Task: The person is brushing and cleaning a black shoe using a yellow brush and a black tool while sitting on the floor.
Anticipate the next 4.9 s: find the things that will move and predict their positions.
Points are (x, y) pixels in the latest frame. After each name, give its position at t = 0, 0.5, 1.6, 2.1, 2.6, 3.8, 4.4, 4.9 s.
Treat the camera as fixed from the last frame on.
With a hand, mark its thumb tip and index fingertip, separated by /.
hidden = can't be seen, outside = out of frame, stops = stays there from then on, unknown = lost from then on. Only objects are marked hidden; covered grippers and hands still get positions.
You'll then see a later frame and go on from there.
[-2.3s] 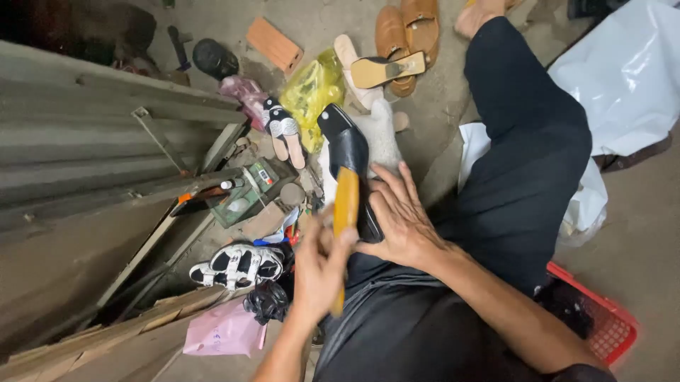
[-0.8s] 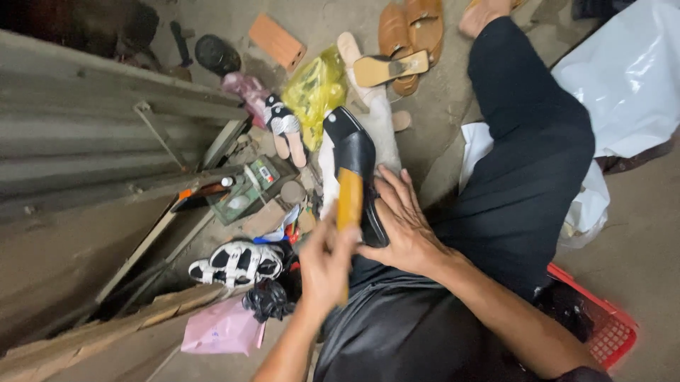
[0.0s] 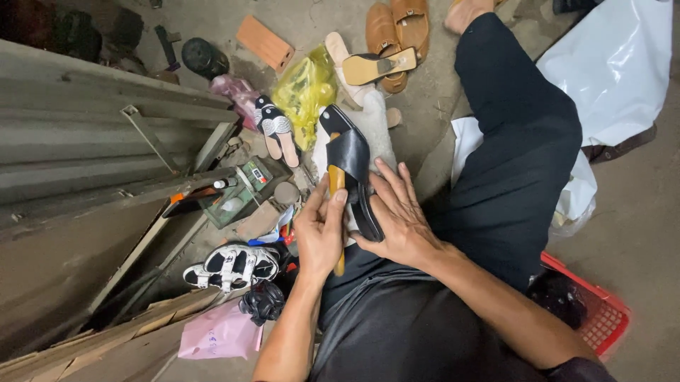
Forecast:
yellow wooden shoe brush: (337, 191) (367, 215) (316, 122) (354, 160) (374, 189) (330, 165) (334, 157) (336, 172)
black heeled sandal with tan sole: (351, 170) (363, 160) (385, 168) (392, 165) (369, 147) (385, 168) (392, 173) (374, 189)
left hand: (339, 195)/(329, 179) (353, 232)/(336, 202) (321, 145)/(303, 116) (359, 189)/(343, 150) (380, 217)/(358, 175) (331, 186)/(314, 154) (325, 178)/(307, 144) (340, 198)/(332, 156)
right hand: (353, 232)/(371, 206) (374, 246)/(373, 194) (403, 217)/(390, 190) (412, 182)/(388, 176) (431, 158)/(379, 154) (408, 202)/(379, 188) (410, 202)/(395, 175) (378, 235)/(389, 211)

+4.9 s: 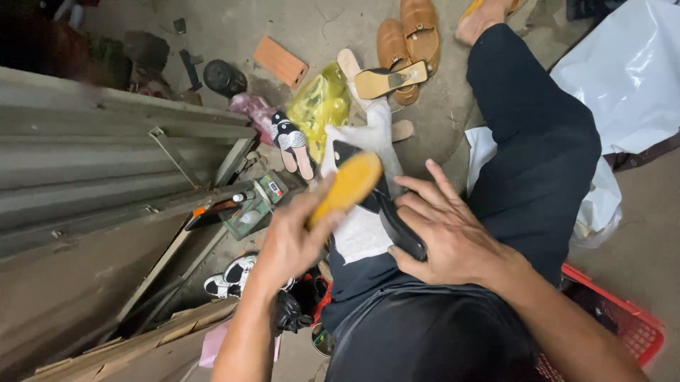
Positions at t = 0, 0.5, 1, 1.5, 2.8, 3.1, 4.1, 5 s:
yellow wooden shoe brush: (346, 188) (358, 208) (351, 184) (317, 166) (385, 244) (361, 253) (323, 233) (325, 208)
black heeled sandal with tan sole: (385, 204) (379, 220) (381, 203) (389, 185) (371, 183) (359, 197) (339, 215) (338, 177)
left hand: (351, 213)/(341, 173) (354, 239)/(347, 200) (353, 211)/(340, 174) (325, 189)/(302, 156) (381, 271)/(372, 228) (356, 274)/(348, 235) (330, 259)/(321, 220) (357, 223)/(337, 197)
right hand: (390, 248)/(400, 225) (388, 254)/(398, 232) (397, 246)/(406, 227) (405, 227)/(406, 211) (385, 238)/(386, 201) (374, 246)/(370, 218) (377, 248)/(358, 244) (381, 221)/(362, 207)

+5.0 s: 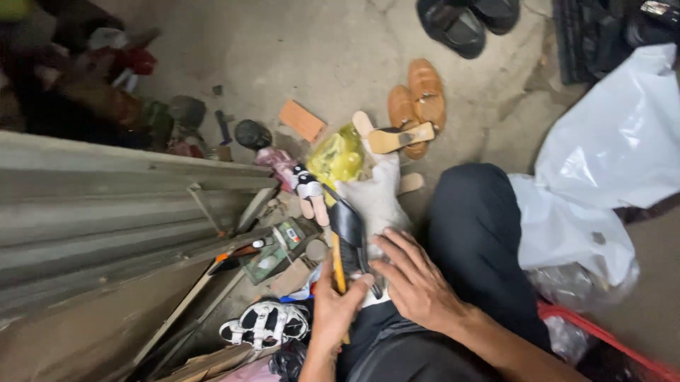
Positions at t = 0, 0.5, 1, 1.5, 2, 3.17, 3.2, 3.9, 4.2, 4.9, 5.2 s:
yellow wooden shoe brush: (339, 260) (414, 248) (440, 247) (433, 266) (428, 264) (359, 231) (354, 230) (358, 229) (355, 243) stops
black heeled sandal with tan sole: (352, 233) (433, 235) (453, 233) (456, 215) (438, 234) (414, 280) (414, 280) (415, 275) (400, 254) (395, 254) (393, 254)
left hand: (369, 276)/(350, 249) (433, 291)/(399, 234) (439, 272)/(431, 237) (427, 296)/(421, 261) (426, 286)/(421, 250) (361, 261)/(351, 239) (356, 255)/(345, 234) (360, 250)/(354, 244) (354, 267)/(341, 239) (359, 262)/(352, 245) (357, 265)/(347, 244)
right hand: (391, 275)/(373, 261) (461, 202)/(410, 200) (491, 200)/(435, 191) (512, 185)/(446, 170) (476, 192)/(426, 193) (403, 211)/(378, 255) (406, 210)/(380, 255) (392, 206)/(378, 240) (402, 195)/(401, 209) (392, 200)/(398, 202) (389, 203)/(390, 204)

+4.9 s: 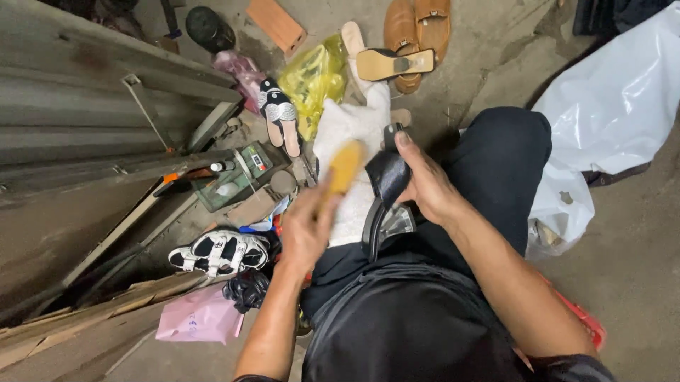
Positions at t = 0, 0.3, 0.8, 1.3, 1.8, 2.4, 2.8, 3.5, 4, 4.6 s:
yellow wooden shoe brush: (342, 172) (340, 176) (350, 178) (363, 189) (340, 193) (288, 178) (298, 189) (312, 189) (314, 183) (341, 184)
black heeled sandal with tan sole: (385, 193) (384, 193) (388, 193) (390, 194) (389, 192) (403, 130) (377, 194) (364, 201) (366, 199) (397, 194)
left hand: (344, 198)/(339, 178) (340, 201)/(333, 176) (349, 199)/(342, 174) (355, 214)/(355, 191) (336, 216)/(330, 188) (296, 200)/(280, 184) (307, 211)/(284, 191) (326, 205)/(306, 174) (325, 199)/(309, 173) (349, 203)/(335, 178)
right hand: (398, 130)/(393, 136) (394, 134)/(384, 137) (399, 136)/(383, 142) (399, 136)/(389, 142) (400, 137)/(389, 141) (446, 108)/(431, 76) (401, 227)/(414, 165) (388, 223)/(380, 188) (390, 220)/(384, 185) (421, 217)/(415, 176)

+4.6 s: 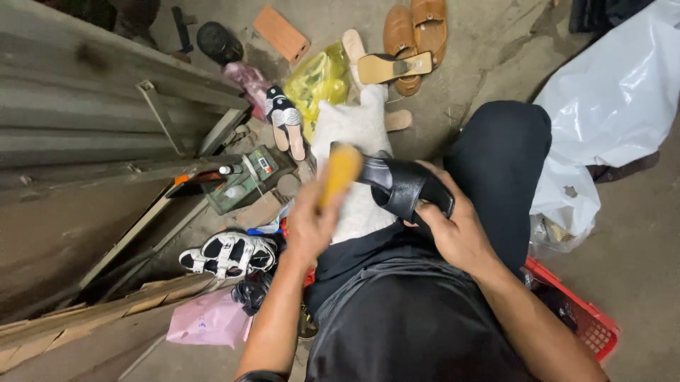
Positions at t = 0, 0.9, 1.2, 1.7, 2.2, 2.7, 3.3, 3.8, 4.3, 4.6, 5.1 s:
yellow wooden shoe brush: (339, 177) (323, 166) (348, 185) (295, 156) (402, 214) (333, 207) (325, 159) (287, 150) (306, 169) (344, 202) (335, 195)
black heeled sandal with tan sole: (391, 183) (389, 177) (389, 180) (391, 175) (387, 169) (411, 167) (389, 181) (375, 199) (371, 205) (374, 209) (374, 211)
left hand: (347, 196)/(333, 172) (334, 183)/(315, 151) (361, 205)/(350, 179) (302, 170)/(281, 144) (404, 240)/(389, 198) (333, 229)/(319, 196) (331, 174)/(310, 142) (287, 172)/(272, 149) (330, 187)/(291, 153) (339, 224)/(326, 189) (336, 214)/(321, 183)
right hand: (416, 204)/(408, 165) (418, 196)/(410, 156) (419, 192)/(415, 148) (426, 180)/(416, 144) (462, 167)/(406, 147) (460, 171)/(435, 130) (419, 191)/(400, 151) (395, 231)/(371, 203) (364, 217)/(363, 181) (368, 203)/(359, 179) (364, 205)/(359, 174)

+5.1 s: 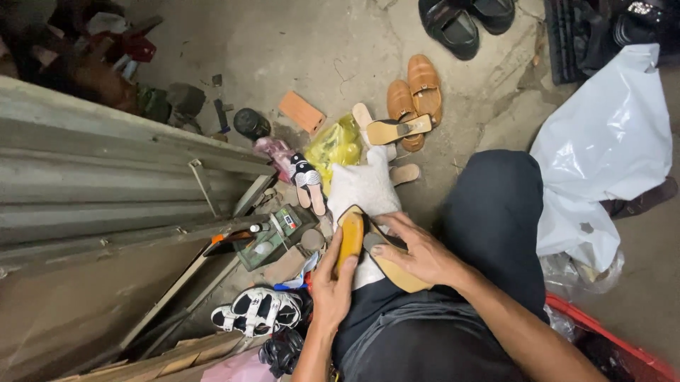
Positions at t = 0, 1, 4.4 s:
yellow wooden shoe brush: (351, 240) (342, 234) (308, 292)
black heeled sandal with tan sole: (387, 253) (386, 254) (473, 89)
black heeled sandal with tan sole: (398, 129) (398, 129) (393, 106)
left hand: (352, 257)/(338, 230) (343, 247)/(336, 218) (319, 303)/(294, 283)
right hand: (376, 247)/(371, 220) (367, 259)/(367, 226) (410, 112)/(410, 105)

